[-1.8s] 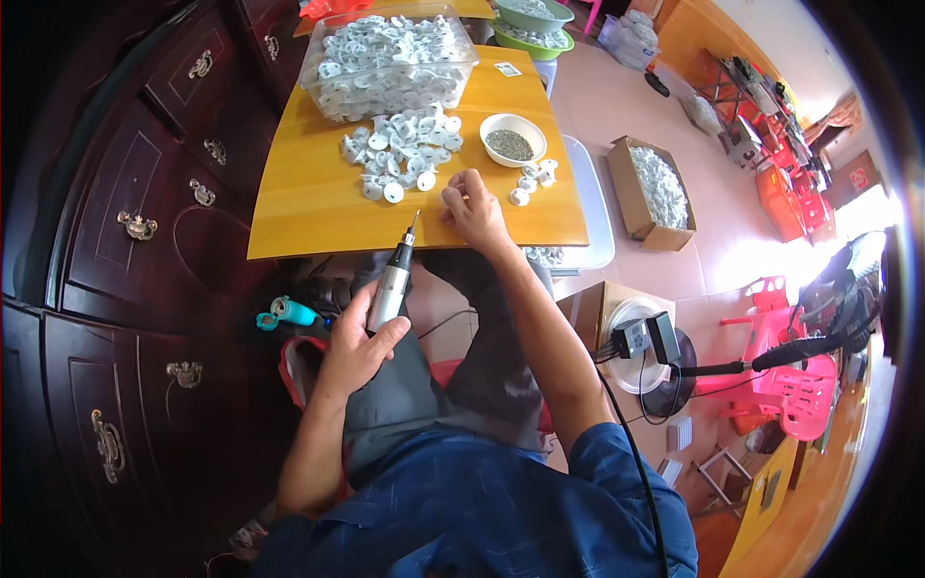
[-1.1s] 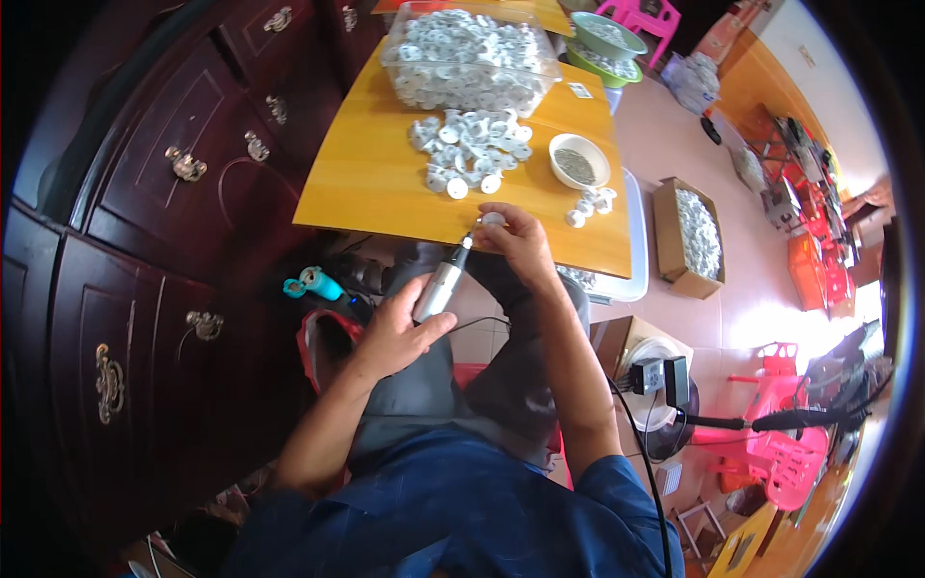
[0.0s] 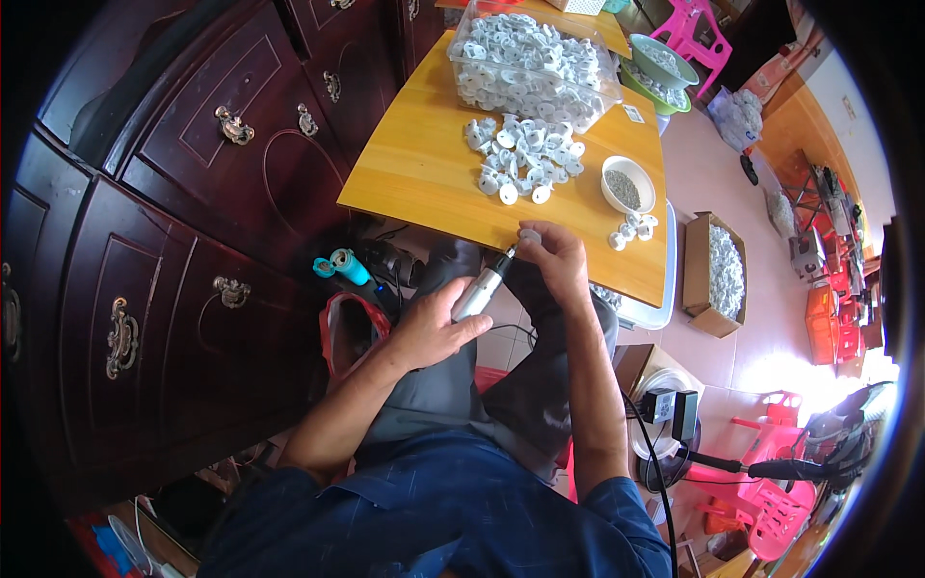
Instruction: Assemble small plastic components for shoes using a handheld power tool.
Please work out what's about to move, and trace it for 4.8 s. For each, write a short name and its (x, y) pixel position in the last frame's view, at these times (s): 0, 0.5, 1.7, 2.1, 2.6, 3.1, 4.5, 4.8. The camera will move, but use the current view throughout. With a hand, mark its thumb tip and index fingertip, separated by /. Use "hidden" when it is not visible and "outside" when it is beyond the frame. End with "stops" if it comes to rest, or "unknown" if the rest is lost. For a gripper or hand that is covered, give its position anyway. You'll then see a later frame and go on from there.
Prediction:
left hand: (489, 321)/(480, 292) (486, 316)/(488, 289) (488, 324)/(486, 290) (486, 327)/(485, 291) (493, 324)/(489, 284) (491, 320)/(484, 276) (496, 333)/(493, 278) (491, 317)/(481, 268)
right hand: (524, 241)/(523, 227) (523, 243)/(523, 228) (618, 188)/(619, 185) (613, 188)/(615, 186) (606, 174)/(603, 171) (539, 218)/(538, 216) (547, 243)/(541, 230) (544, 210)/(540, 199)

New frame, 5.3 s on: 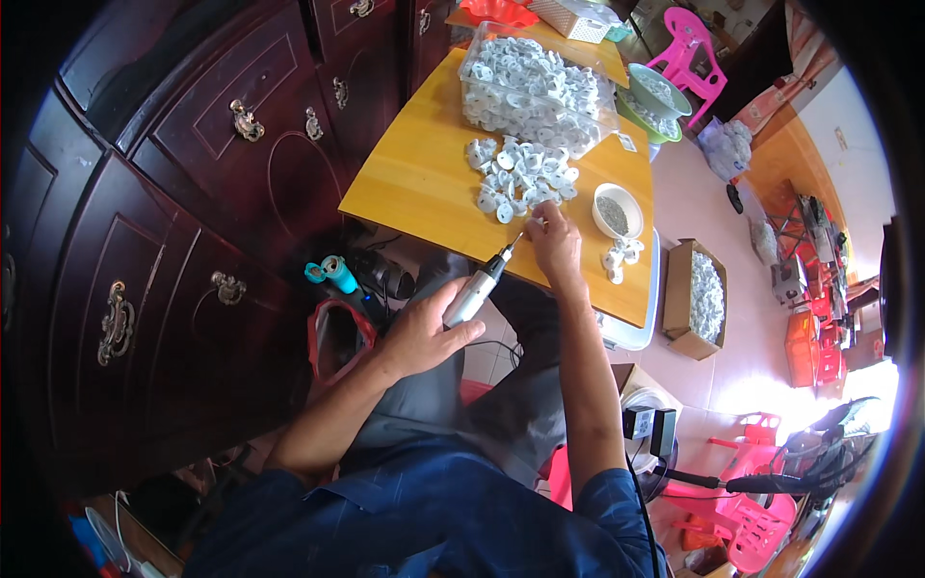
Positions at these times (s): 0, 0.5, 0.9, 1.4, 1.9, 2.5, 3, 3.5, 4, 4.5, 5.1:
white round plastic part: (536, 223) (522, 244) (522, 246) (523, 250) (524, 254) (561, 249) hidden hidden hidden hidden hidden
left hand: (482, 327)/(474, 281) (482, 329)/(471, 295) (482, 330)/(470, 298) (479, 329)/(472, 301) (477, 328)/(480, 299) (486, 333)/(483, 299) (482, 333)/(479, 297) (480, 337)/(476, 300) (489, 334)/(485, 293) (488, 334)/(482, 292) (484, 327)/(477, 290)
right hand: (532, 223)/(535, 212) (518, 249)/(519, 235) (516, 248)/(516, 236) (515, 256)/(517, 241) (515, 258)/(518, 243) (550, 249)/(551, 237) (612, 206)/(616, 206) (606, 212)/(611, 210) (552, 215)/(549, 216) (531, 231)/(532, 227) (534, 225)/(528, 216)

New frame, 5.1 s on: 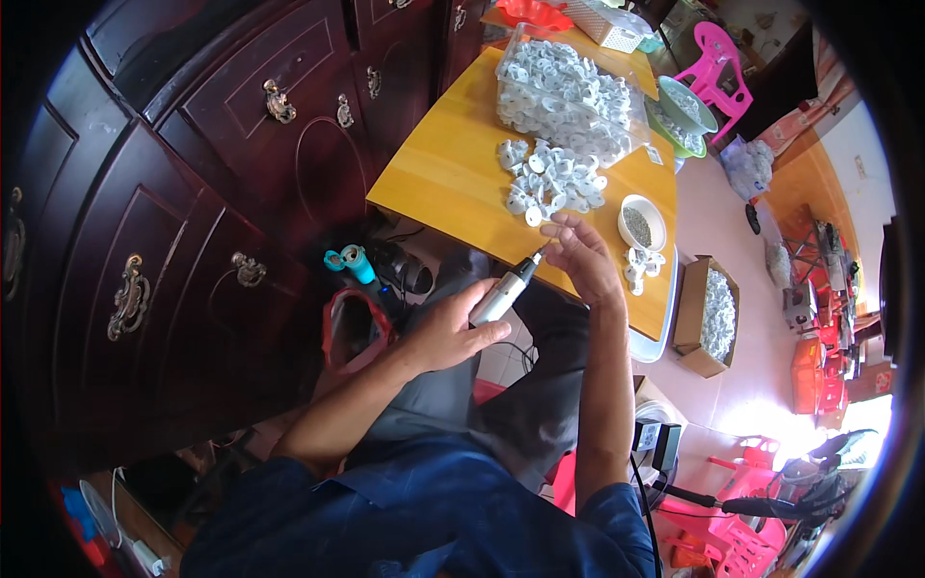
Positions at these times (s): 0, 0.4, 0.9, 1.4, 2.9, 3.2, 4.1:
white round plastic part: (572, 221) (572, 219) (574, 226) (572, 223) (554, 244) stops
right hand: (563, 230)/(556, 220) (567, 224)/(575, 209) (569, 228)/(573, 221) (583, 231)/(576, 208) (548, 240)/(546, 226) (544, 244)/(543, 233) (541, 252)/(538, 240)

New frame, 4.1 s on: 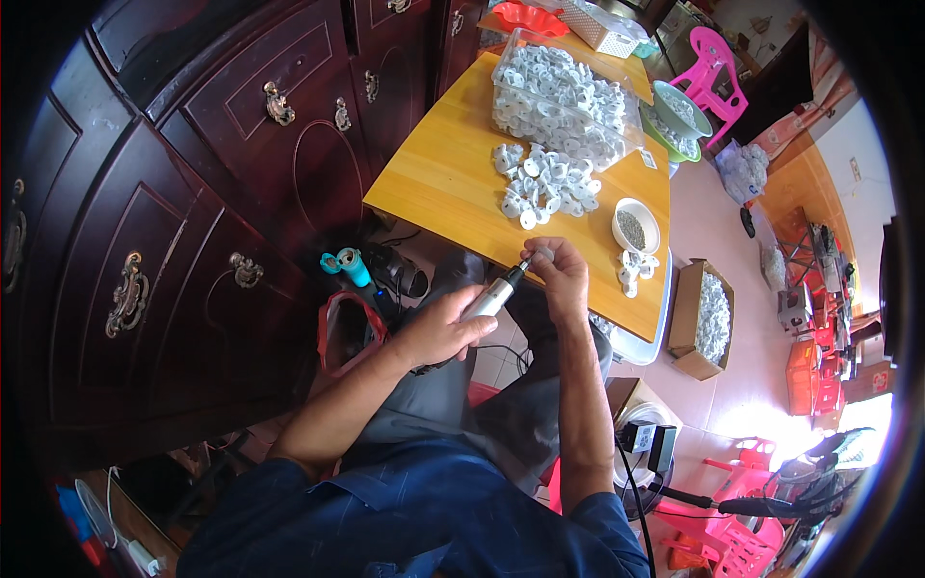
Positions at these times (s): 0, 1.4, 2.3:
right hand: (533, 254)/(531, 243) (640, 217)/(636, 213) (621, 224)/(625, 222)

